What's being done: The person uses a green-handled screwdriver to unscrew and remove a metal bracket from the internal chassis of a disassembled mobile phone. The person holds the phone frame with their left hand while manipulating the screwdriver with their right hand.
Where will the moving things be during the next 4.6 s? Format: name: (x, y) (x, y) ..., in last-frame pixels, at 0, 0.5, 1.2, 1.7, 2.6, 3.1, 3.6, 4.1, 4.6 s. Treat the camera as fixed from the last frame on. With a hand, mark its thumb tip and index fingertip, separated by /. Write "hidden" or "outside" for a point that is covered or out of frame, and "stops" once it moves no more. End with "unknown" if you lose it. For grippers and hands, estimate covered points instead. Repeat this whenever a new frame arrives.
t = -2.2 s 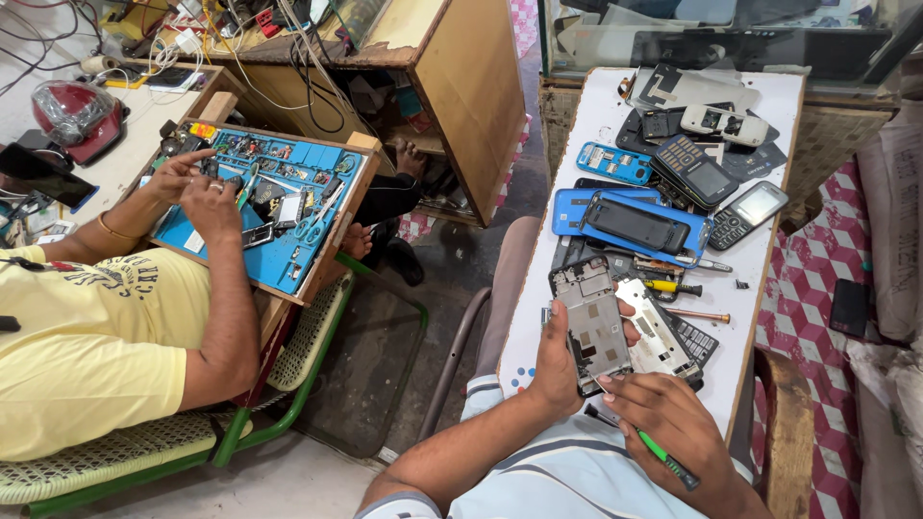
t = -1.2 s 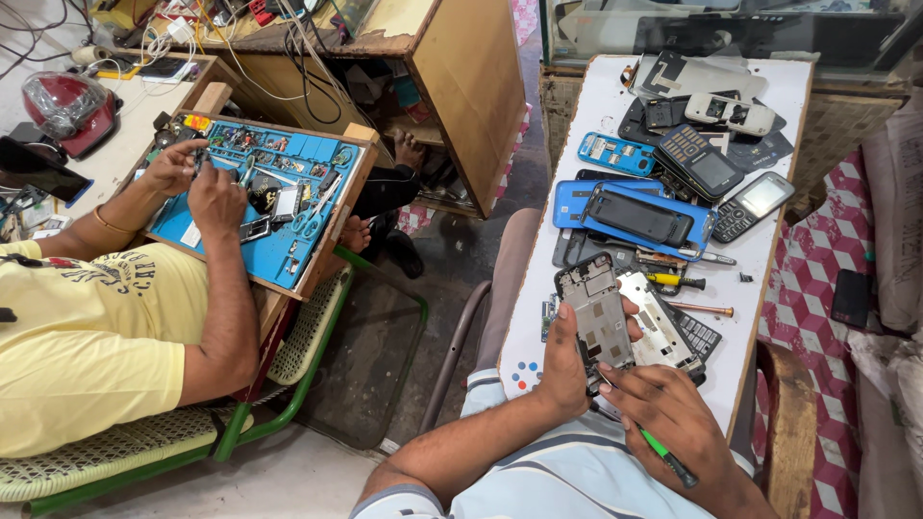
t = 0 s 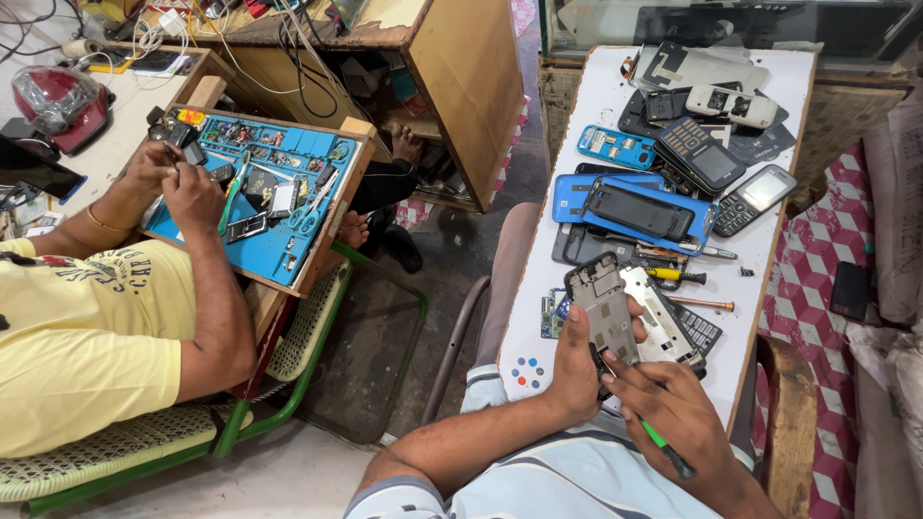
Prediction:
grey metal phone chassis: (604, 317) (604, 317) (615, 312) (622, 313) (625, 318) stops
green-handled screwdriver: (652, 432) (687, 426) (671, 430) (675, 425) stops
left hand: (564, 311)/(623, 299) (557, 296)/(632, 292) (573, 293)/(642, 290) (580, 293)/(653, 312) (587, 295)/(656, 324) (587, 292)/(649, 309) (596, 297)/(656, 321) stops
right hand: (623, 409)/(611, 376) (650, 404)/(653, 379) (632, 399)/(631, 389) (631, 401)/(628, 388) (631, 400)/(621, 388) (634, 399)/(626, 383) (628, 404)/(619, 388) stops

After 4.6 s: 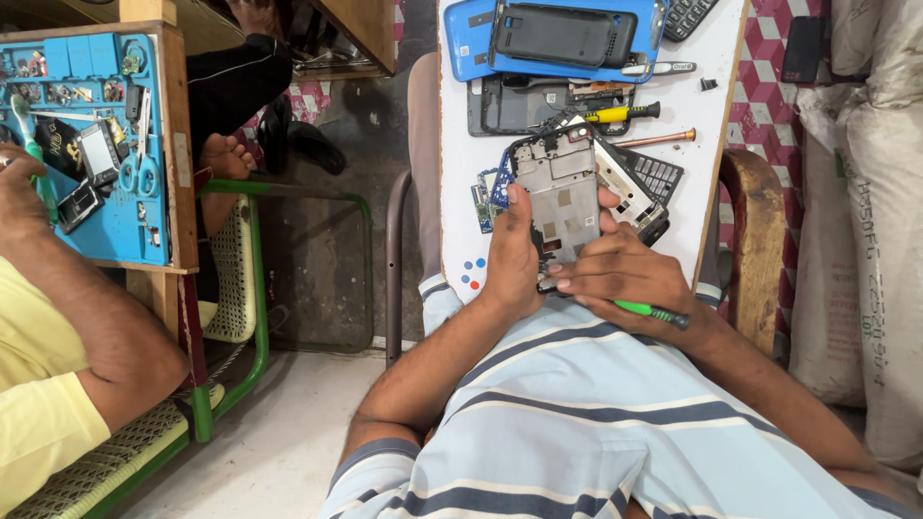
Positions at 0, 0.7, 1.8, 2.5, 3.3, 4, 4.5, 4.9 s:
grey metal phone chassis: (560, 202) (555, 203) (571, 215) (585, 225) (582, 230) (617, 199) (614, 197) (613, 208)
green-handled screwdriver: (630, 306) (626, 304) (659, 304) (676, 281) (659, 218) (717, 193) (706, 182) (683, 206)
left hand: (507, 183)/(591, 187) (504, 179)/(583, 174) (517, 196)/(601, 178) (550, 203)/(594, 202) (555, 200)/(605, 208) (591, 162)/(644, 171) (583, 162)/(629, 173) (566, 177)/(621, 178)
right hand: (577, 297)/(564, 283) (576, 295)/(561, 281) (595, 316)/(604, 269) (610, 266)/(623, 252) (616, 255)/(737, 157) (652, 204)/(791, 169) (646, 191)/(795, 161) (629, 215)/(761, 182)

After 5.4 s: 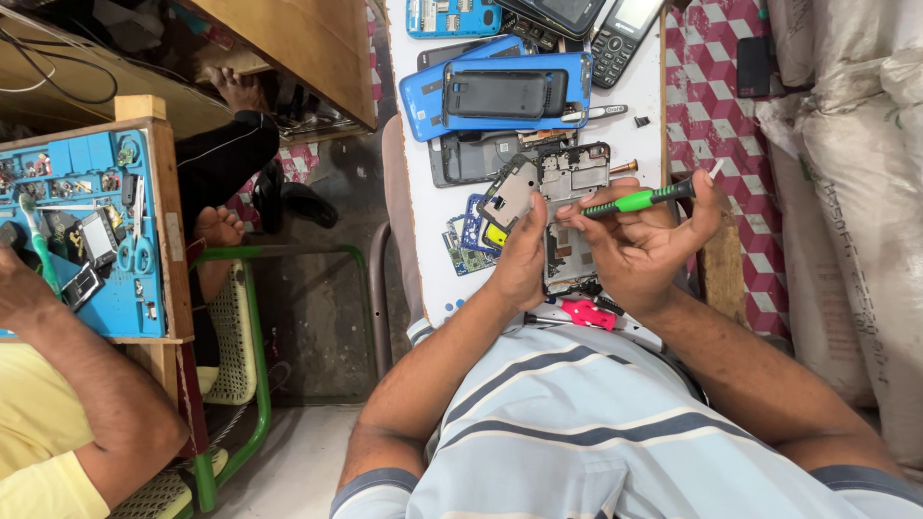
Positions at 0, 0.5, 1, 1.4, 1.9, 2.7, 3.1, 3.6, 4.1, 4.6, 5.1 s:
green-handled screwdriver: (630, 203) (613, 206) (631, 185) (622, 193) (618, 194) (616, 202) (622, 196) (632, 192) (613, 206) (607, 207) (603, 210)
right hand: (587, 217)/(687, 179) (575, 220)/(667, 178) (586, 210)/(685, 150) (584, 211)/(673, 159) (581, 216)/(669, 160) (580, 220)/(664, 170) (583, 215)/(672, 164) (587, 215)/(681, 159) (575, 220)/(658, 178) (571, 224)/(644, 177) (567, 227)/(636, 187)

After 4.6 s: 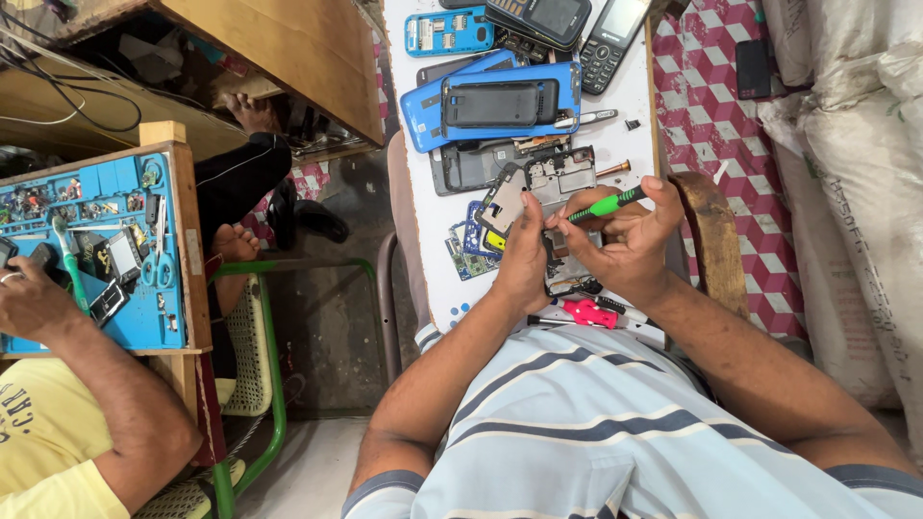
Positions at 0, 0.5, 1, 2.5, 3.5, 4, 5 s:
right hand: (566, 226)/(632, 177) (563, 229)/(625, 187) (561, 233)/(621, 190) (566, 225)/(637, 178) (567, 224)/(644, 180) (573, 223)/(650, 183) (577, 217)/(658, 164)

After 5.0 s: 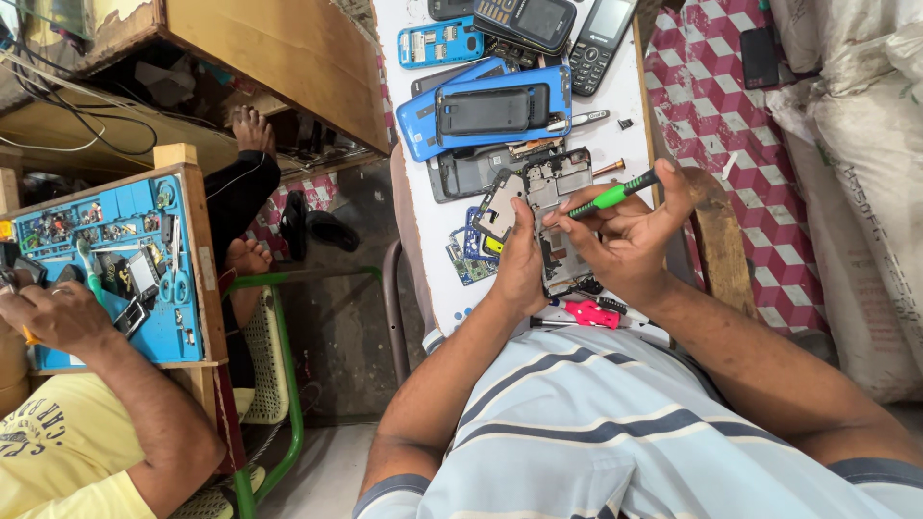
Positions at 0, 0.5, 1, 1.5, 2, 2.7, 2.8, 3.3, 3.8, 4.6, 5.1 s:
right hand: (570, 220)/(646, 165) (564, 226)/(625, 179) (563, 230)/(627, 180) (563, 231)/(625, 179) (571, 223)/(643, 163) (564, 234)/(623, 186) (564, 235)/(625, 185) (563, 239)/(624, 186) (571, 225)/(649, 163) (567, 229)/(634, 179) (571, 226)/(646, 165)

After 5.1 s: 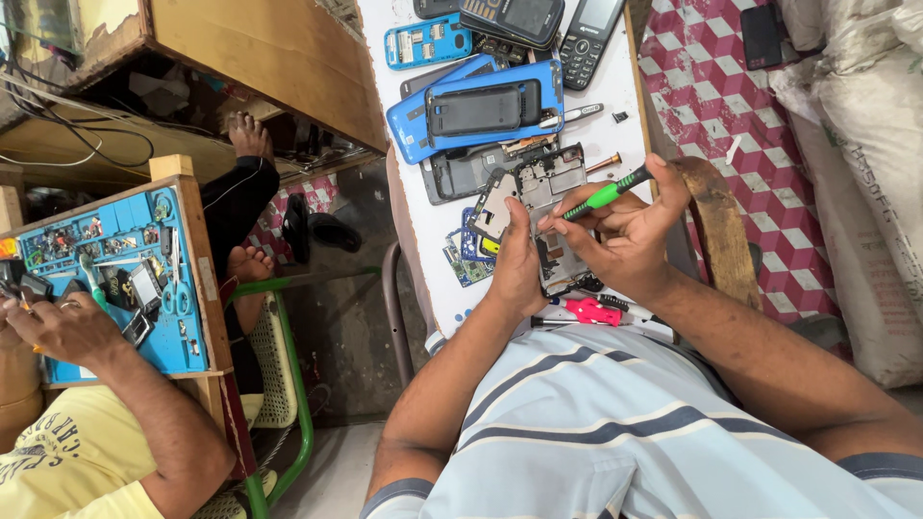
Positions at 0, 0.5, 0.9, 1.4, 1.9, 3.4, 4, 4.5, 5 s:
right hand: (565, 224)/(637, 160) (562, 226)/(627, 174) (568, 222)/(642, 159) (567, 225)/(641, 167) (566, 229)/(631, 177) (560, 234)/(623, 188) (568, 235)/(638, 174) (570, 228)/(642, 172) (563, 227)/(628, 183)

